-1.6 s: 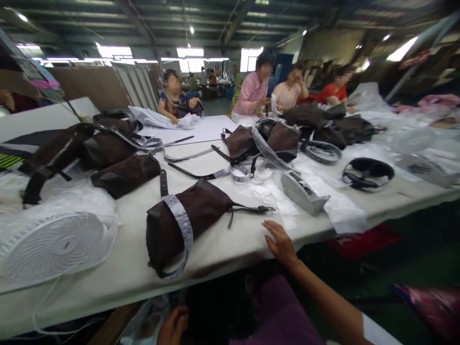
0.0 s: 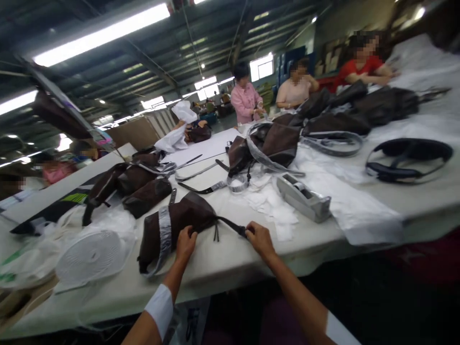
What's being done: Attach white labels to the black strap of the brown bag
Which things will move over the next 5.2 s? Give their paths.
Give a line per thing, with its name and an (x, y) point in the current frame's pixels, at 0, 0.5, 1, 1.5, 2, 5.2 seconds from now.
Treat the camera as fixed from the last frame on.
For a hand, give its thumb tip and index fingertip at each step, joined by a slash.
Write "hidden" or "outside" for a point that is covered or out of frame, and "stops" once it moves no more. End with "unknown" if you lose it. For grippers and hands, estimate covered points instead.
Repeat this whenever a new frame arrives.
brown bag with black strap: (176, 225) (173, 228) (172, 227) (165, 228) (165, 228) hidden
white paper label strip: hidden (268, 208) (282, 239) (261, 225) (236, 245) hidden
left hand: (197, 231)/(195, 226) (216, 225)/(216, 227) (216, 223)/(215, 224) (224, 231)/(224, 218) (231, 243)/(233, 248) unknown
right hand: (249, 230)/(247, 230) (267, 213)/(264, 208) (282, 251)/(278, 239) (255, 222)/(261, 226) (235, 241)/(236, 239) unknown

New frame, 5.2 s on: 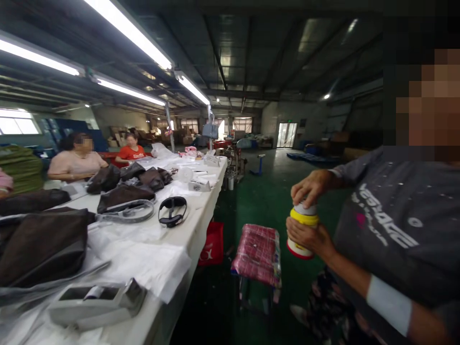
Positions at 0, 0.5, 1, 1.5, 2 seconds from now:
right hand: (314, 217)/(287, 223) outside unknown

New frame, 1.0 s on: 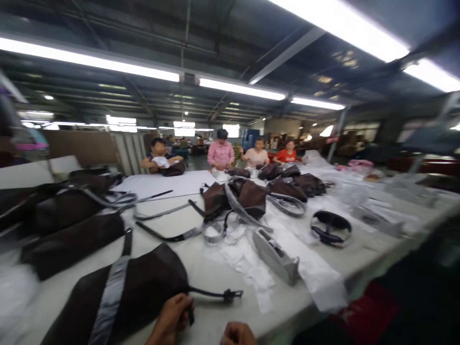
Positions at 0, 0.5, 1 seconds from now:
left hand: (200, 287)/(188, 299) (193, 309)/(187, 317) (191, 309)/(187, 320)

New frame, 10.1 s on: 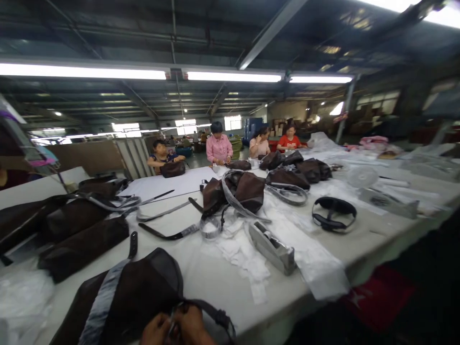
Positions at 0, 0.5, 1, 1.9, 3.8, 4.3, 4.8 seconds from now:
brown bag with black strap: (124, 299) (127, 292) (119, 299) (122, 303) (116, 308) (115, 309) (114, 311)
white paper label strip: (172, 328) outside outside (168, 315) (163, 326) stops
right hand: (174, 307)/(180, 309) (171, 312)/(169, 311) (158, 312)/(158, 321) unknown

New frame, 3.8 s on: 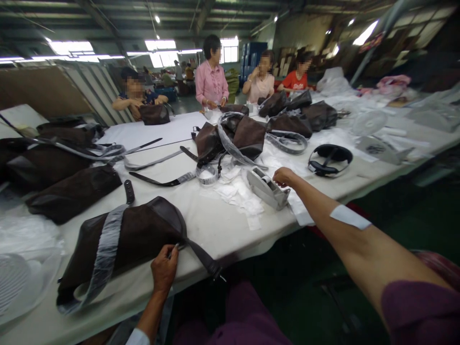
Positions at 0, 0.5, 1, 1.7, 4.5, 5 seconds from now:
brown bag with black strap: (122, 244) (122, 245) (121, 247) (128, 237) (133, 239) (131, 242)
white paper label strip: (171, 253) (172, 252) (171, 252) (163, 301) (169, 304) (170, 307)
left hand: (176, 248)/(176, 249) (176, 248)/(175, 249) (176, 248)/(175, 249) (174, 246)/(176, 249) (168, 255)/(164, 261) (168, 263)/(165, 267)
right hand: (273, 182)/(274, 182) (290, 191)/(292, 191) unknown

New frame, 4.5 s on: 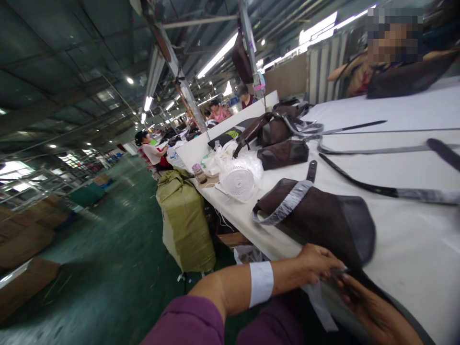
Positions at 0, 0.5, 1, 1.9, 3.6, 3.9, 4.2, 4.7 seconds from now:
brown bag with black strap: (316, 218) (313, 218) (312, 217) (311, 219) hidden (331, 233) (337, 235) (343, 241)
white paper label strip: (321, 303) (318, 305) (314, 297) (314, 305) hidden outside outside outside
left hand: (347, 267)/(338, 266) (340, 272)/(337, 271) (340, 269)/(335, 267) (341, 277)/(332, 272) unknown
right hand: (336, 269)/(337, 267) (329, 277)/(330, 273) (330, 271)/(329, 269) (335, 281)/(341, 283) unknown

